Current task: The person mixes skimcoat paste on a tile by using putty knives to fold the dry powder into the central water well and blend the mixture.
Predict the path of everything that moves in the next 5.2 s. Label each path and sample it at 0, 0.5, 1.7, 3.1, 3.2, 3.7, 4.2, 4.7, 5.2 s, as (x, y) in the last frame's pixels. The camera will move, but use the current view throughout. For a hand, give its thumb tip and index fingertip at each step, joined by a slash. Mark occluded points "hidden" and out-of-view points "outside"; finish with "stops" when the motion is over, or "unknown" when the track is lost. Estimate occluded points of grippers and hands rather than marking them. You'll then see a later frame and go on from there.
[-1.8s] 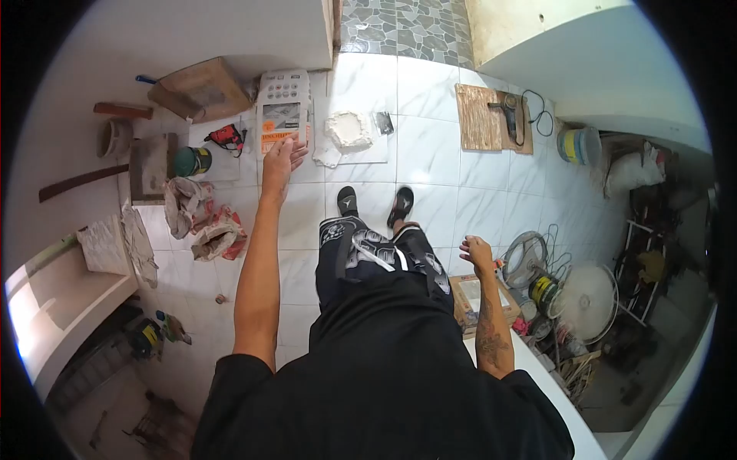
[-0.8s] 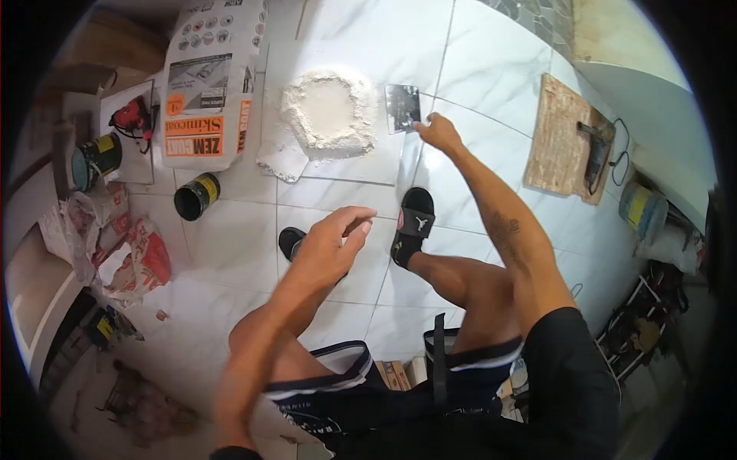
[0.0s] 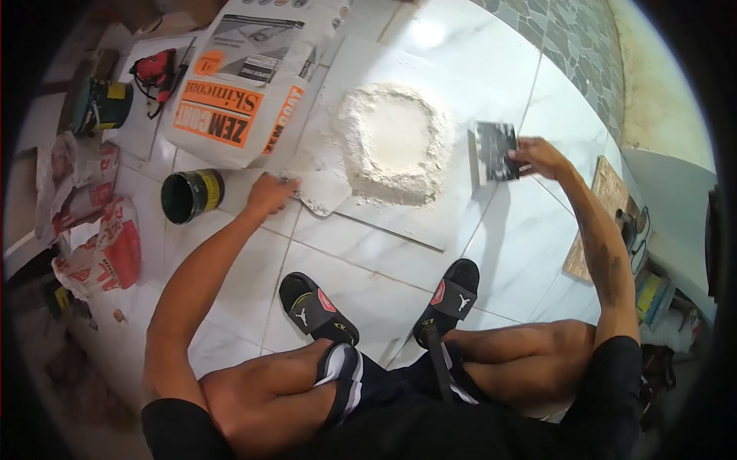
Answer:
dark metal putty knife: (496, 152) (480, 154) (461, 144) (485, 115) (498, 121) (477, 118) (468, 112) (442, 136) (473, 77)
white plaster-coated putty knife: (318, 187) (319, 183) (319, 172) (397, 116) (386, 116) (347, 123) (383, 122) (407, 127) (339, 137)
left hand: (301, 180)/(284, 196) (296, 182)/(285, 188) (306, 174)/(303, 169) (395, 102)/(385, 98) (380, 102)/(372, 99) (337, 98)/(338, 96) (383, 106)/(372, 97) (409, 122)/(391, 103) (332, 123)/(318, 110)
right hand: (511, 153)/(506, 151) (491, 160)/(487, 158) (466, 143)/(457, 135) (494, 110)/(488, 110) (505, 116)/(501, 116) (483, 112)/(482, 119) (476, 111)/(473, 113) (444, 126)/(439, 129) (481, 67)/(475, 65)

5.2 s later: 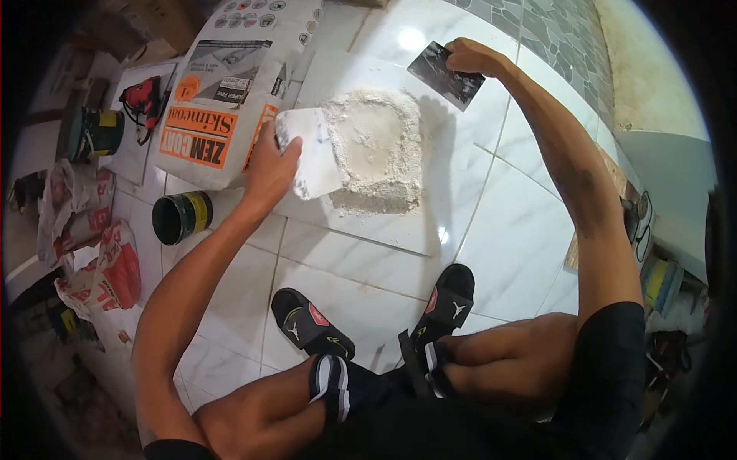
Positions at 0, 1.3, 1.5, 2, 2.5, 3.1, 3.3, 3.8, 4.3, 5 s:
dark metal putty knife: (444, 76) (406, 112) (396, 111) (396, 59) (342, 77) (328, 89) (342, 101) (283, 88) (285, 80) (281, 136)
white plaster-coated putty knife: (309, 152) (375, 138) (372, 137) (314, 167) (292, 214) (293, 191) (297, 186) (292, 208) (276, 250) (287, 251)
left hand: (298, 139)/(286, 127) (367, 122)/(348, 112) (370, 121)/(347, 108) (302, 155)/(286, 141) (281, 205)/(272, 195) (282, 181)/(272, 168) (285, 176)/(275, 159) (279, 201)/(271, 189) (263, 244)/(256, 237) (275, 244)/(266, 236)
right hand: (450, 64)/(446, 63) (400, 100)/(406, 103) (393, 100)/(399, 101) (401, 47)/(391, 41) (333, 68)/(328, 65) (352, 75)/(331, 74) (369, 83)/(347, 83) (305, 74)/(284, 76) (306, 61)/(290, 60) (289, 120)/(272, 132)

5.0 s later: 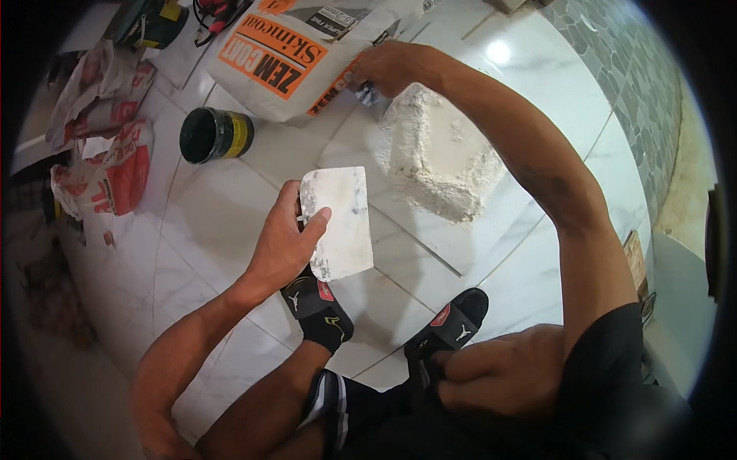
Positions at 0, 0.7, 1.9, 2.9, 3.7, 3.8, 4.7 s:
dark metal putty knife: (365, 92) (420, 89) (558, 140) (530, 128) (554, 126) (551, 126) (513, 100)
white plaster-coated putty knife: (337, 222) (363, 207) (461, 116) (448, 127) (449, 122) (430, 123) (428, 120)
left hand: (328, 210)/(318, 194) (355, 192)/(345, 173) (464, 99)/(450, 69) (447, 107)/(432, 87) (450, 103)/(434, 74) (429, 104)/(413, 79) (424, 102)/(410, 82)
right hand: (381, 79)/(357, 83) (445, 73)/(426, 71) (573, 141)/(565, 134) (536, 121)/(533, 108) (564, 123)/(557, 120) (561, 121)/(555, 117) (522, 94)/(516, 83)

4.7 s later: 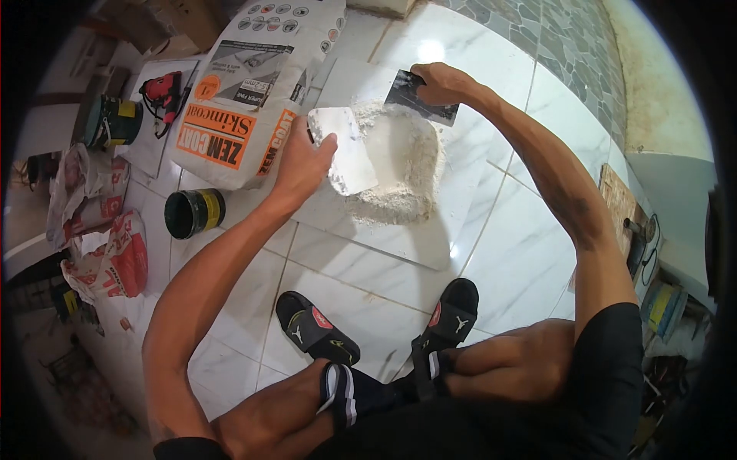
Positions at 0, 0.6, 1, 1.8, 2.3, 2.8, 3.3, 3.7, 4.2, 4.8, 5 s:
dark metal putty knife: (420, 98) (433, 134) (455, 84) (327, 96) (347, 119) (343, 94) (304, 124) (313, 140) (356, 133) (422, 141) (434, 138)
white plaster-coated putty knife: (343, 149) (394, 137) (339, 146) (307, 204) (307, 197) (308, 202) (287, 237) (296, 231) (310, 199) (398, 137) (398, 136)
left hand: (332, 137)/(320, 124) (397, 127)/(376, 110) (330, 132)/(315, 115) (296, 194)/(286, 179) (296, 187)/(285, 169) (296, 191)/(285, 170) (275, 231)/(265, 215) (285, 223)/(275, 207) (299, 188)/(286, 169) (395, 125)/(373, 103) (399, 126)/(379, 103)
right hand: (424, 90)/(418, 82) (434, 119)/(434, 118) (458, 74)/(455, 70) (338, 91)/(328, 86) (364, 99)/(353, 99) (364, 80)/(348, 77) (317, 111)/(304, 112) (321, 125)/(307, 129) (370, 110)/(353, 113) (420, 124)/(416, 124) (448, 120)/(438, 118)

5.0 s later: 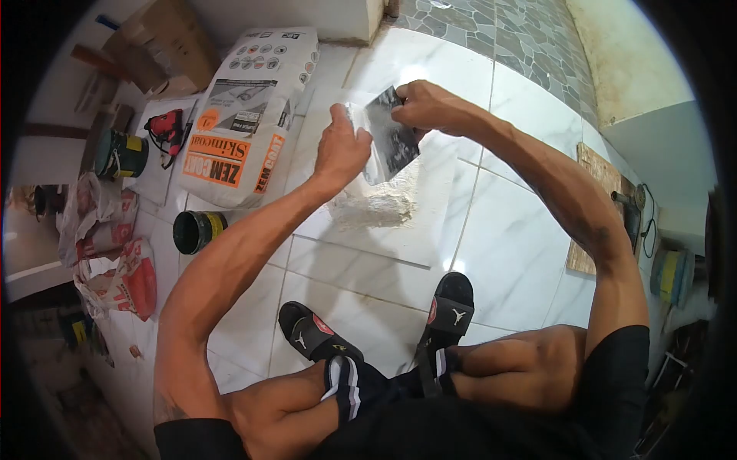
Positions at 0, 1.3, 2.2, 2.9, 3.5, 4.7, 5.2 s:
dark metal putty knife: (390, 133) (428, 203) (416, 156) (430, 161) (406, 147) (419, 157) (400, 145)
white plaster-coated putty knife: (363, 138) (357, 167) (379, 154) (366, 156) (387, 154) (367, 156) (378, 156)
left hand: (362, 129)/(344, 114) (353, 158)/(342, 140) (376, 144)/(367, 128) (362, 145)/(350, 130) (388, 144)/(377, 127) (364, 144)/(353, 129) (377, 144)/(366, 129)
right hand: (398, 116)/(393, 118) (435, 197)/(431, 193) (426, 149)/(421, 146) (438, 153)/(433, 151) (408, 138)/(406, 135) (420, 151)/(415, 149) (404, 138)/(403, 132)

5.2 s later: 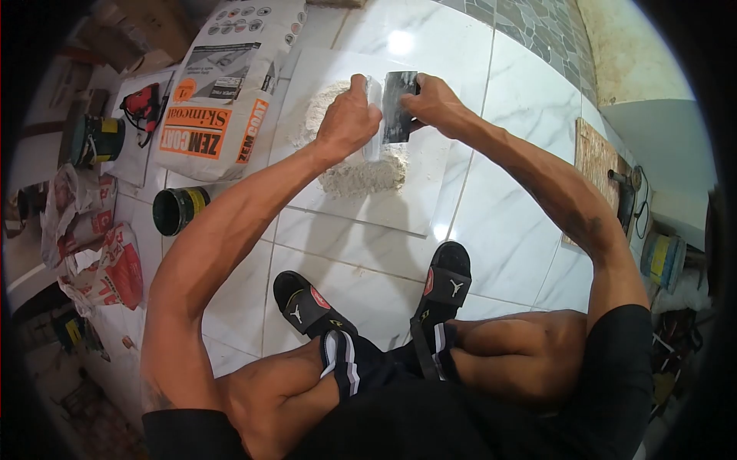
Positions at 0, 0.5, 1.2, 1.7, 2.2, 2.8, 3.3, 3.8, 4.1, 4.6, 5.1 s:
dark metal putty knife: (398, 107) (448, 125) (415, 113) (412, 129) (423, 214) (380, 208) (378, 185) (382, 157) (379, 217) (348, 206) (346, 194)
white plaster-coated putty knife: (374, 118) (352, 115) (379, 111) (346, 106) (306, 116) (329, 126) (337, 123) (348, 111) (355, 104) (341, 111) (335, 110)
left hand: (374, 105)/(361, 89) (348, 102)/(332, 84) (376, 98)/(362, 83) (345, 92)/(330, 70) (304, 102)/(294, 79) (325, 115)/(318, 95) (336, 114)/(336, 90) (372, 135)/(386, 115) (350, 113)/(358, 88) (342, 108)/(347, 83) (333, 106)/(342, 80)
right hand: (404, 99)/(402, 94) (454, 116)/(449, 115) (421, 100)/(415, 102) (420, 115)/(415, 111) (439, 215)/(436, 210) (393, 214)/(387, 212) (393, 190)/(386, 189) (394, 158)/(389, 157) (398, 220)/(392, 220) (359, 214)/(360, 211) (360, 201)/(360, 199)

